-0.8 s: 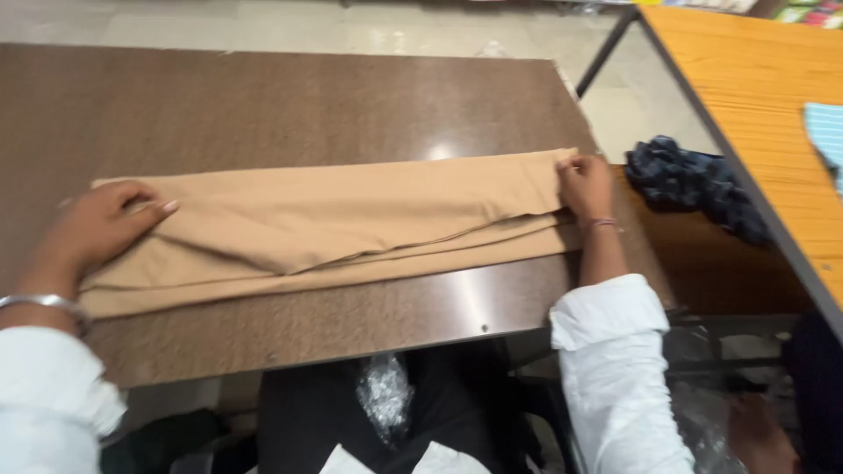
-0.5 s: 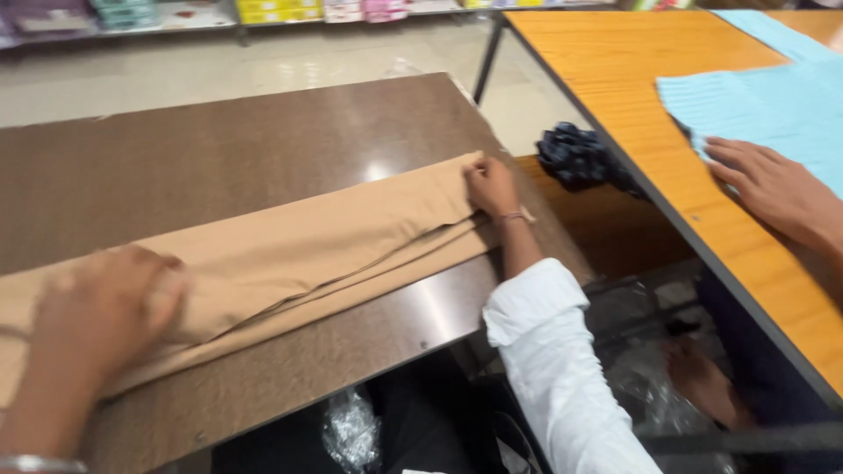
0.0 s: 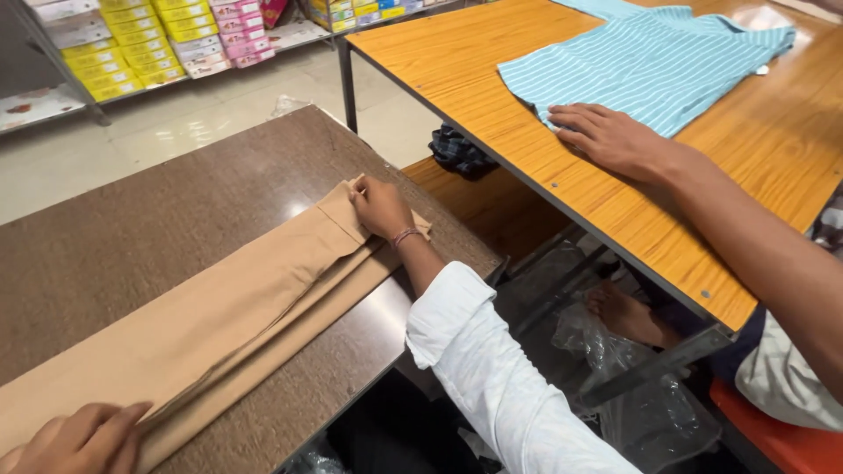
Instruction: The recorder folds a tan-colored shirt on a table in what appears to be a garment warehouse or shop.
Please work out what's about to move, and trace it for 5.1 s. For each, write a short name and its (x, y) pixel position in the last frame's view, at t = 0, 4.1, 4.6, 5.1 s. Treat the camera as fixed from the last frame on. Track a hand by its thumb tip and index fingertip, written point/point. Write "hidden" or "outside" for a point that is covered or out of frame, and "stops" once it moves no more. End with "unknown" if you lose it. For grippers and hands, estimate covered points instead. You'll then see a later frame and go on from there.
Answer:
tan folded garment: (184, 336) (262, 278) stops
right hand: (352, 192)/(358, 191) (383, 158)/(405, 112) (374, 167)/(380, 143) (362, 181)/(365, 158)

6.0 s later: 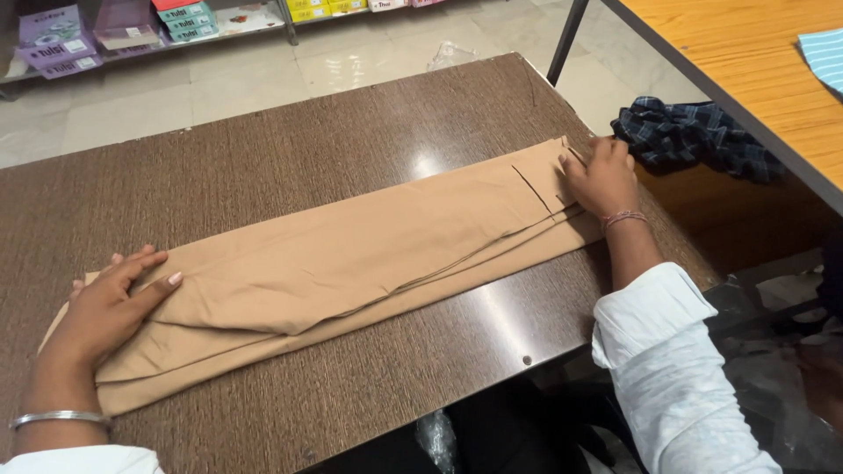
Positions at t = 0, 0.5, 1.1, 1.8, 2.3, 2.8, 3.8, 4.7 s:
left hand: (177, 280)/(160, 259) (182, 279)/(162, 257) (188, 273)/(169, 249) (209, 267)/(191, 238) (188, 280)/(179, 252) (182, 290)/(175, 260) (182, 305)/(170, 274) (183, 307)/(170, 275)
right hand: (566, 159)/(592, 141) (541, 162)/(585, 164) (539, 169)/(571, 181) (546, 140)/(576, 143) (544, 155)/(567, 158) (550, 163)/(573, 164) (556, 171)/(580, 176) (559, 171)/(583, 177)

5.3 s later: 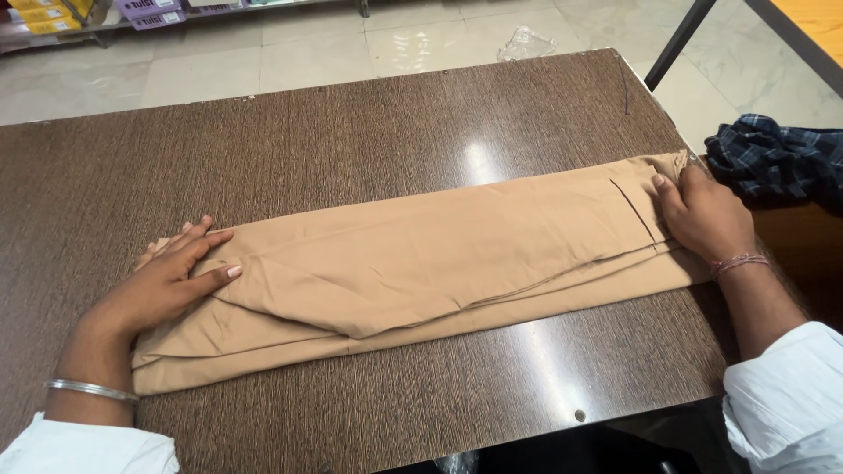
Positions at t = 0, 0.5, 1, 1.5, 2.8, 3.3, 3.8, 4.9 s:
tan folded garment: (421, 266) (424, 262) (387, 225) stops
left hand: (233, 270)/(226, 235) (239, 265)/(231, 232) (263, 241)/(250, 189) (420, 288)/(406, 271) (404, 292)/(402, 266) (404, 291)/(405, 265) (402, 284)/(405, 260) (404, 291)/(401, 262)
right hand: (658, 181)/(681, 195) (662, 181)/(687, 183) (565, 219)/(562, 199) (388, 346)/(376, 317) (388, 344)/(379, 315) (389, 342)/(383, 316) (389, 341)/(384, 315) (387, 343)/(376, 310)

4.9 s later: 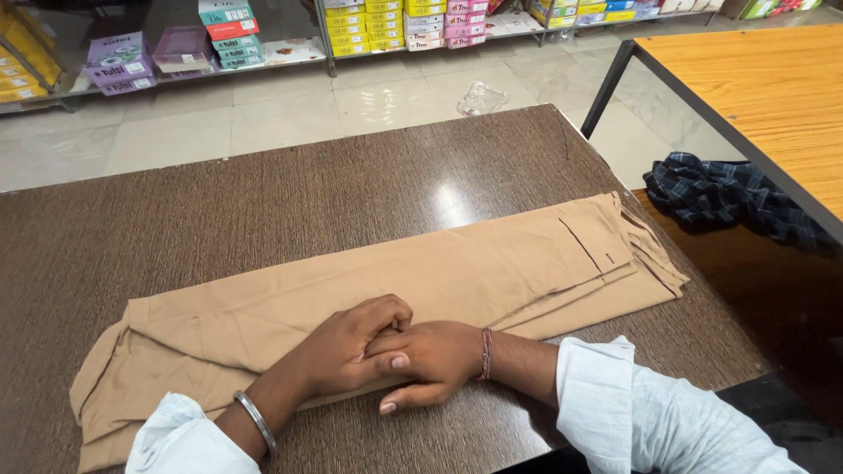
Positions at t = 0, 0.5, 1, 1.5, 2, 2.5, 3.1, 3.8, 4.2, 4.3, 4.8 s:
tan folded garment: (382, 290) (382, 290) (382, 290) (382, 290) (382, 290) (382, 290) (403, 302) (398, 298) (403, 296) (406, 297) (445, 282)
left hand: (408, 362)/(401, 329) (405, 379)/(401, 330) (406, 376)/(402, 330) (405, 357)/(403, 306) (385, 328)/(375, 270) (383, 327)/(372, 268) (383, 325)/(373, 267) (382, 325)/(374, 266) (385, 323)/(375, 267) (384, 324)/(375, 265) (365, 345)/(379, 296)
right hand: (392, 413)/(378, 378) (392, 414)/(375, 383) (393, 412)/(374, 381) (400, 379)/(380, 362) (403, 316)/(389, 264) (544, 221)/(551, 192) (581, 204)/(626, 200) (584, 200)/(616, 182) (586, 197)/(604, 191) (585, 192)/(605, 188) (589, 198)/(613, 191)

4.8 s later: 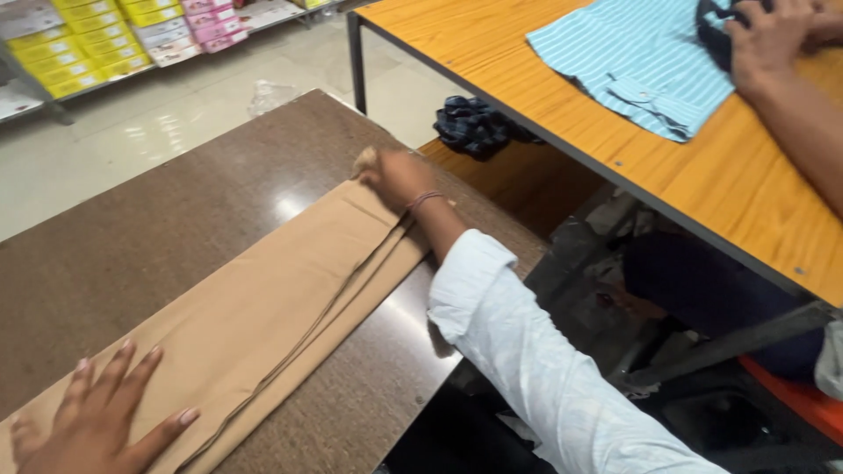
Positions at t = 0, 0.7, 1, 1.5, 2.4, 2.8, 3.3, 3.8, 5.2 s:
left hand: (188, 438)/(174, 380) (183, 459)/(181, 400) (184, 460)/(211, 409) (182, 437)/(169, 379) (198, 421)/(162, 353) (197, 419)/(157, 358) (195, 419)/(157, 362) (196, 417)/(155, 359) (181, 410)/(139, 355)
right hand: (360, 177)/(379, 161) (358, 183)/(380, 172) (359, 184)/(380, 170) (361, 187)/(382, 172) (360, 186)/(379, 171) (363, 186)/(380, 167) (362, 185)/(381, 169) (364, 176)/(393, 183) (357, 170)/(379, 171)

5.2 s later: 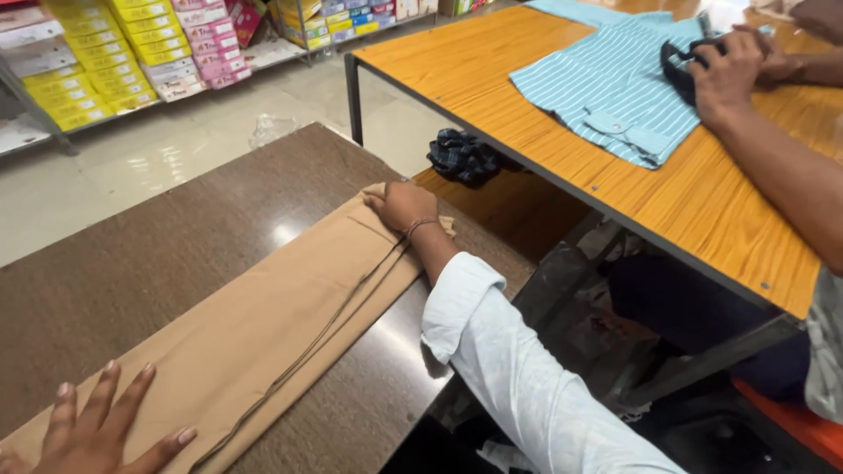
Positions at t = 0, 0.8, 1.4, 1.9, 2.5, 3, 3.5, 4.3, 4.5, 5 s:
tan folded garment: (221, 353) (239, 338) (241, 333) (199, 358) (211, 366) (216, 355) (221, 352) (191, 373) stops
right hand: (365, 200)/(386, 201) (372, 185)/(396, 183) (372, 185)/(395, 183) (369, 187)/(366, 178) (369, 192)/(379, 182) (367, 142)/(391, 140) unknown

